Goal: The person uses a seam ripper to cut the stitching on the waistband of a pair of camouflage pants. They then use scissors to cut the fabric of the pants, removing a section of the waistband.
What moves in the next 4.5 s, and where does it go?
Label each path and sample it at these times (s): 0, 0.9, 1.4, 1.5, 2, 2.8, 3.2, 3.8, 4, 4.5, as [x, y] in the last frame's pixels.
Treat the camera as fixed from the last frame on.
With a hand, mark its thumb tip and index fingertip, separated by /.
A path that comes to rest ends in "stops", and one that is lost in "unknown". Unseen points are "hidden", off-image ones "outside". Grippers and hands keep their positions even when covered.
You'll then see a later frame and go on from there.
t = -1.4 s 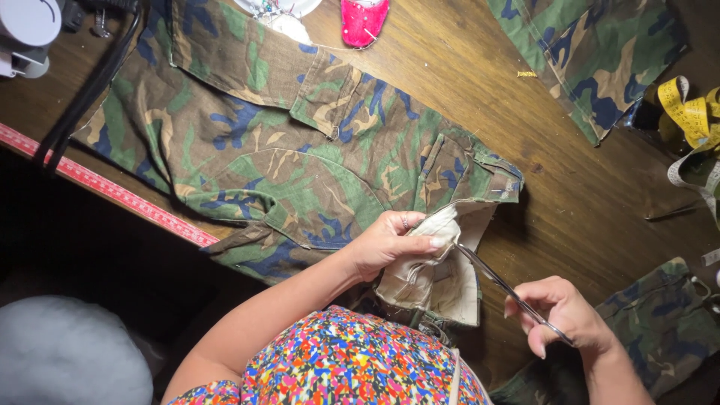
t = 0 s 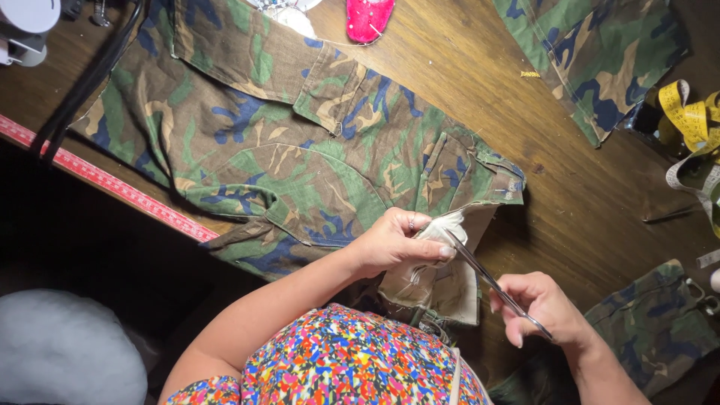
metal scissors: [492, 282] [496, 283] [498, 283] [498, 285] [510, 296] [524, 304] [522, 300] [519, 295] [518, 295] [488, 274]
left hand: [448, 255]/[440, 251] [448, 248]/[460, 240] [451, 255]/[464, 238] [450, 255]/[461, 242] [450, 246]/[452, 242] [442, 244]/[456, 239] [442, 247]/[454, 242] [443, 249]/[457, 240] [443, 249]/[457, 240] [444, 253]/[450, 248]
right hand: [495, 340]/[500, 314] [523, 340]/[497, 309] [502, 350]/[517, 324] [502, 350]/[519, 328] [546, 364]/[525, 335] [535, 373]/[538, 339] [533, 367]/[536, 335] [533, 361]/[533, 327] [532, 361]/[531, 325] [488, 337]/[499, 295]

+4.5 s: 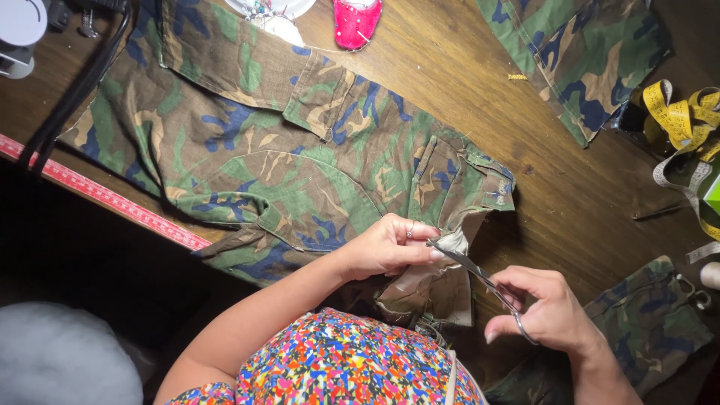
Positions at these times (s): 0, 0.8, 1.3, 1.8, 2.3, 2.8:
metal scissors: [480, 275] [472, 267] [483, 273] [531, 324] [513, 308] [517, 304]
right hand: [482, 338]/[492, 295] [462, 315]/[482, 282] [522, 329]/[476, 294] [528, 389]/[546, 331] [505, 362]/[527, 313] [509, 360]/[529, 309]

